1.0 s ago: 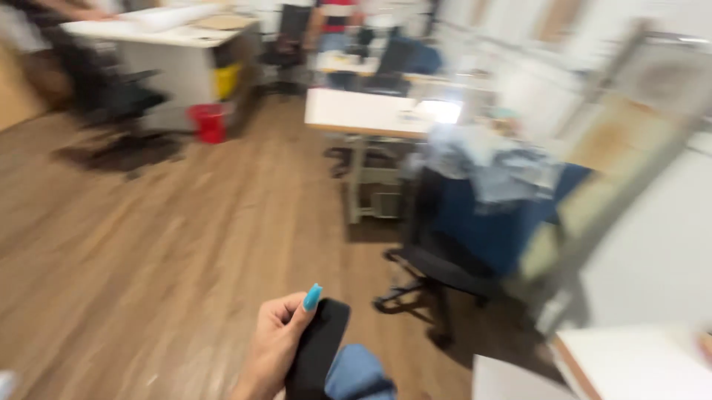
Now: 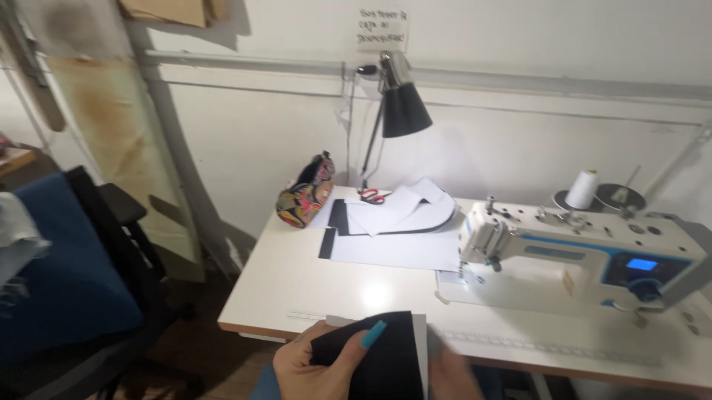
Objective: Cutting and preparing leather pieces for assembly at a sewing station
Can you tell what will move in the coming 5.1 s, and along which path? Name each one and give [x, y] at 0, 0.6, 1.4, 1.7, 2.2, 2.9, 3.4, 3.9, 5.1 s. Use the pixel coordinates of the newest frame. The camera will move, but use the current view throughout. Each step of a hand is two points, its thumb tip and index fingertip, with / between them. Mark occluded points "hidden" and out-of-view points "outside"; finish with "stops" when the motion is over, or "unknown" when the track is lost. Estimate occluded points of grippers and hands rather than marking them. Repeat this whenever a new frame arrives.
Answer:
white and black leather strip: [376, 358] [448, 378] [449, 379] [448, 382] [451, 380] [446, 375] outside [414, 318] [396, 280]
left hand: [377, 330]/[360, 358] [434, 368]/[431, 370] [431, 359]/[426, 354] [428, 360]/[424, 358] [429, 371]/[420, 358] outside outside/[494, 392] [366, 298]/[361, 297] [355, 266]/[343, 270]
right hand: [445, 330]/[421, 326] [477, 368]/[490, 397] [477, 369]/[470, 368] [478, 370]/[470, 372] [483, 368]/[476, 376] [506, 352]/[516, 392] [536, 375]/[542, 376] [493, 312]/[501, 330] [476, 288]/[494, 289]

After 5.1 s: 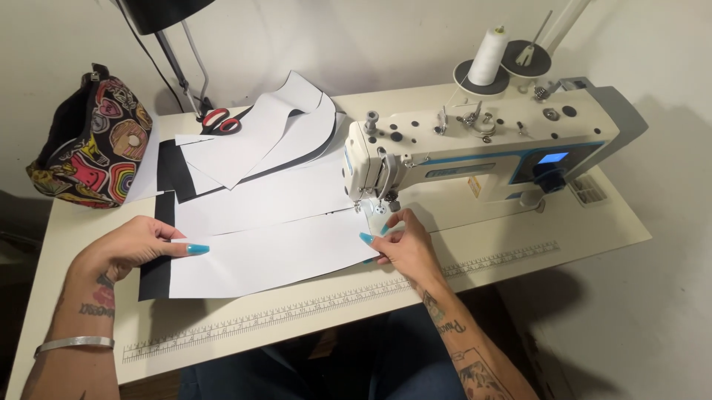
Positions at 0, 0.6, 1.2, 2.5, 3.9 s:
right hand: [367, 237]/[389, 230] [364, 240]/[387, 238] [366, 234]/[389, 233] [364, 235]/[388, 229] [369, 292]/[366, 268]

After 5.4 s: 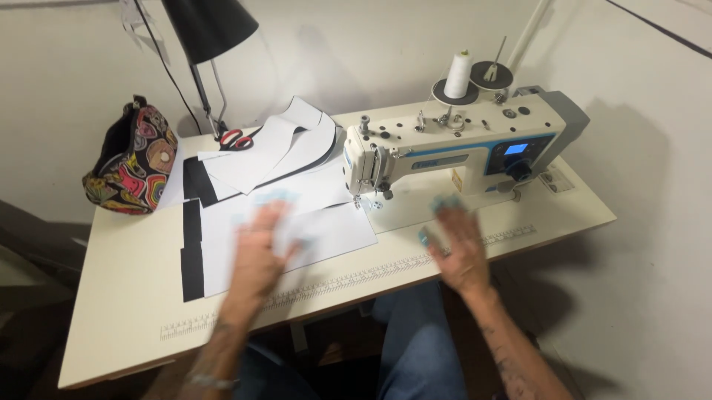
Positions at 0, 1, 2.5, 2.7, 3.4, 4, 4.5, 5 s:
white and black leather strip: [280, 247] [279, 236] [277, 220] [275, 215] [267, 197] stops
left hand: [297, 238]/[281, 204] [344, 232]/[340, 207] [336, 214]/[337, 190] [334, 208]/[335, 185] [332, 200]/[331, 177] [332, 198]/[330, 176] [329, 195]/[326, 167] [329, 198]/[326, 170]
right hand: [428, 236]/[429, 213] [485, 205]/[487, 196] [485, 201]/[490, 183] [485, 201]/[493, 181] [483, 206]/[488, 197] [490, 206]/[497, 184] [481, 206]/[492, 185] [478, 206]/[487, 192]

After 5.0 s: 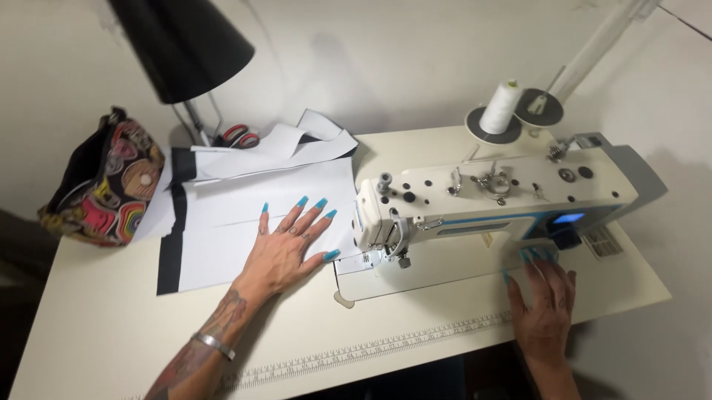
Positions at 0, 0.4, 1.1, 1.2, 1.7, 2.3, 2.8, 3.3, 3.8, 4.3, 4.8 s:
red and black scissors: [239, 138] [239, 138] [239, 138] [231, 125] hidden hidden [452, 346] [450, 343] [444, 343] [439, 339] [434, 342]
white and black leather strip: [263, 196] [263, 196] [263, 196] [263, 196] [263, 196] [263, 196] [263, 196] [263, 196] [263, 196] [263, 196] [216, 323]
white and black leather strip: [256, 251] [261, 262] [266, 275] [266, 275] [266, 275] [266, 275] [260, 285] [281, 320] [295, 354] [331, 363] [345, 348]
left hand: [331, 253]/[331, 214] [334, 261]/[327, 216] [262, 165]/[262, 139] [267, 155]/[249, 119] [242, 145]/[262, 118] [341, 342]/[349, 337] [343, 232]/[315, 212] [304, 249]/[292, 260] [289, 299]/[273, 325] [311, 336]/[303, 343] [314, 347]/[308, 359]
right hand: [512, 279]/[527, 266] [499, 284]/[516, 271] [493, 279]/[509, 269] [495, 276]/[509, 268] [493, 281]/[508, 268] [386, 369]/[386, 323] [473, 364]/[451, 379] [460, 377]/[448, 387] [453, 375]/[442, 389] [451, 373]/[441, 383] [445, 376]/[438, 391]

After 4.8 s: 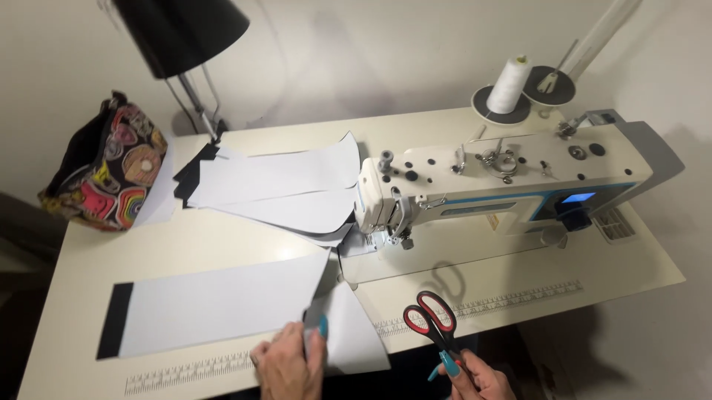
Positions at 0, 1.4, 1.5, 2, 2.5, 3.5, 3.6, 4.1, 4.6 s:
red and black scissors: [437, 329] [452, 311] [456, 311] outside [372, 381] [389, 372] [382, 365] [353, 344] [387, 360]
white and black leather strip: [217, 306] [210, 278] [211, 276] [209, 285] [209, 285] [204, 283] [205, 279] [203, 274] [209, 281]
white and black leather strip: [347, 333] [307, 370] [305, 371] [300, 383] stops
left hand: [317, 332]/[312, 344] [276, 356]/[268, 375] [279, 358]/[264, 371] outside/[419, 395] [392, 380]/[388, 361] [323, 321]/[308, 320] [317, 317]/[309, 319] [303, 307]/[297, 322] [248, 322]/[237, 315]
right hand: [448, 363]/[441, 378] [479, 338]/[476, 324] [489, 341]/[484, 322] outside/[459, 378] outside/[396, 384] [404, 394]/outside [394, 389]/outside [360, 368]/[368, 387] [404, 393]/[405, 396]

